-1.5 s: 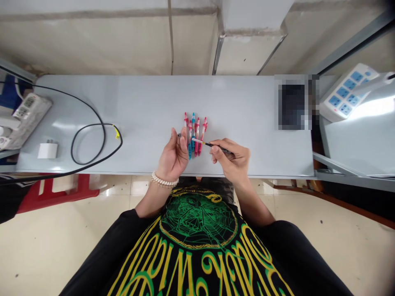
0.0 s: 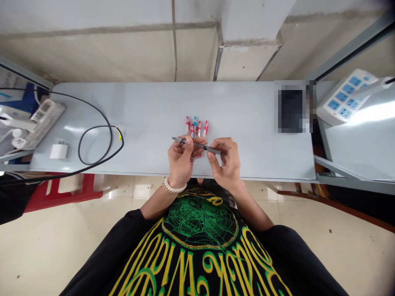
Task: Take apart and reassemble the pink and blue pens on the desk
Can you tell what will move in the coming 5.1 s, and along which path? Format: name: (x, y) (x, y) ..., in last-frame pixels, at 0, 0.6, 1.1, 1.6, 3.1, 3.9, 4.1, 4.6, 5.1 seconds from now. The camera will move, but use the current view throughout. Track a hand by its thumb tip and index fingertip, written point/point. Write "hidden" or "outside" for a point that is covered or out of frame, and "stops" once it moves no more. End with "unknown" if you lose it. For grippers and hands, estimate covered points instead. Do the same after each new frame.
black pen: (197, 146) (199, 147) (196, 147) (176, 145) (156, 135) stops
pink pen: (205, 134) (205, 134) (205, 134) (205, 134) (204, 142) (206, 125) (197, 129) (203, 107) (202, 116)
left hand: (192, 137)/(192, 140) (193, 138)/(195, 141) (190, 138)/(192, 141) (159, 124)/(174, 136) (163, 138)/(155, 129) (192, 139)/(173, 126) (192, 124)/(187, 121) (205, 97)/(202, 101) (204, 106)/(199, 110)
right hand: (208, 153)/(215, 143) (211, 152)/(215, 143) (206, 155)/(205, 149) (210, 156)/(209, 150) (201, 153)/(200, 156) (218, 134)/(216, 127) (211, 134)/(206, 133) (221, 105)/(214, 120) (216, 116)/(207, 121)

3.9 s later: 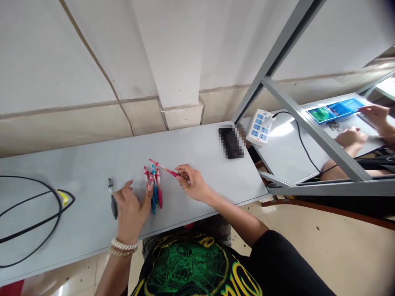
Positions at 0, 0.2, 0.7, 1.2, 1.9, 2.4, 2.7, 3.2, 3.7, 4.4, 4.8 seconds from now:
pink pen: (165, 169) (156, 177) (157, 155) (159, 162) (153, 162) (152, 162) (155, 163) (158, 162) (159, 162) (160, 164) (157, 163)
left hand: (152, 188)/(132, 179) (145, 178)/(143, 173) (153, 152)/(153, 154) (154, 159)/(153, 161) (150, 158)/(150, 161) (149, 157)/(149, 159) (150, 157)/(151, 159) (153, 158)/(153, 160) (148, 155)/(149, 157) (145, 153)/(149, 158) (149, 156)/(151, 158)
right hand: (177, 176)/(174, 170) (169, 179)/(164, 179) (168, 156)/(169, 166) (169, 163)/(165, 168) (166, 165)/(160, 165) (168, 163)/(165, 161) (167, 163)/(165, 163) (163, 166)/(163, 158) (171, 165)/(161, 163) (170, 167)/(160, 165) (169, 168)/(166, 163)

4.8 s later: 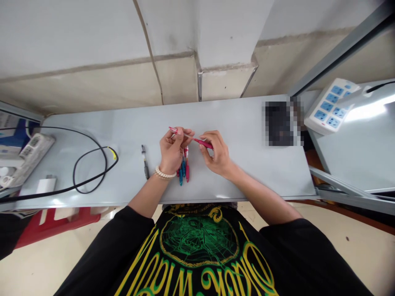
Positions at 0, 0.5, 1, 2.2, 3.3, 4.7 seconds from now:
pink pen: (191, 137) (191, 137) (191, 137) (168, 145) (144, 152) (142, 156)
pink pen: (187, 164) (187, 164) (187, 164) (187, 164) (196, 152) (188, 138)
left hand: (182, 129)/(182, 130) (184, 131)/(184, 132) (186, 131)/(186, 134) (150, 124)/(155, 134) (145, 158)/(138, 149) (180, 135)/(177, 134)
right hand: (201, 145)/(198, 139) (201, 145)/(201, 137) (201, 143)/(204, 134) (203, 137)/(202, 137) (198, 159)/(195, 157) (198, 143)/(197, 136)

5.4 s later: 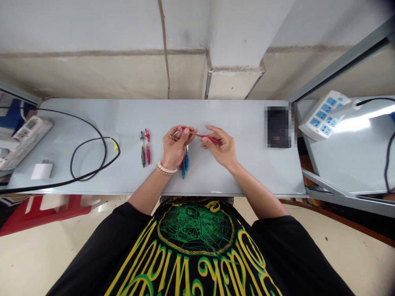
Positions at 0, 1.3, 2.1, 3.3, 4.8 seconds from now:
pink pen: (198, 135) (200, 138) (196, 135) (187, 137) (138, 150)
left hand: (191, 130)/(187, 130) (191, 129)/(189, 128) (189, 129)/(185, 128) (180, 129)/(180, 125) (145, 149)/(128, 140)
right hand: (202, 139)/(202, 129) (205, 142)/(204, 135) (204, 140)/(209, 130) (195, 144)/(202, 156) (190, 160)/(190, 160)

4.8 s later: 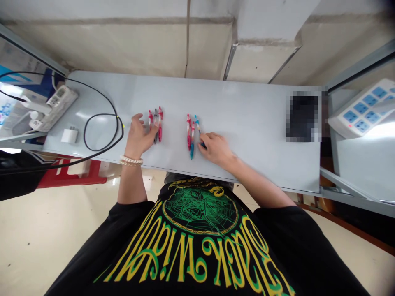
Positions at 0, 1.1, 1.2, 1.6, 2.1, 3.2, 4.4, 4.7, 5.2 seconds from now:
blue pen: (200, 132) (203, 108) (204, 109) (205, 110) (205, 110) (205, 108) (203, 108) (189, 108) (160, 112)
left hand: (158, 126)/(143, 116) (200, 102)/(197, 106) (200, 102)/(196, 107) (202, 103)/(198, 108) (201, 102)/(197, 107) (204, 104)/(201, 111) (203, 105)/(201, 111) (179, 86)/(189, 103) (142, 83)/(160, 100)
right hand: (200, 143)/(200, 143) (209, 116)/(210, 110) (212, 112)/(208, 113) (210, 115)/(211, 112) (212, 115)/(207, 114) (217, 119)/(214, 116) (216, 120)/(211, 124) (208, 124)/(210, 119) (204, 134)/(202, 130)

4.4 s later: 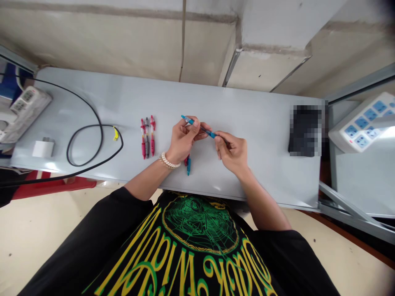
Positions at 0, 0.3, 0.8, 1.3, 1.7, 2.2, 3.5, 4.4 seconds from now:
blue pen: (201, 128) (185, 129) (150, 133) (137, 141) (131, 142) stops
pink pen with blue grip: (189, 160) (189, 160) (189, 160) (190, 153) (193, 143) (191, 137) (204, 132) (205, 133)
left hand: (201, 121)/(198, 125) (173, 98)/(185, 117) (126, 95)/(150, 114) (139, 124)/(126, 120) (167, 139)/(164, 135) (186, 128)/(188, 128) (192, 117)/(192, 123) (196, 121)/(194, 125)
right hand: (215, 137)/(210, 139) (207, 141)/(208, 132) (202, 150)/(199, 145) (189, 168)/(193, 165) (202, 152)/(202, 146) (207, 138)/(203, 140) (214, 139)/(205, 134) (214, 139)/(213, 137)

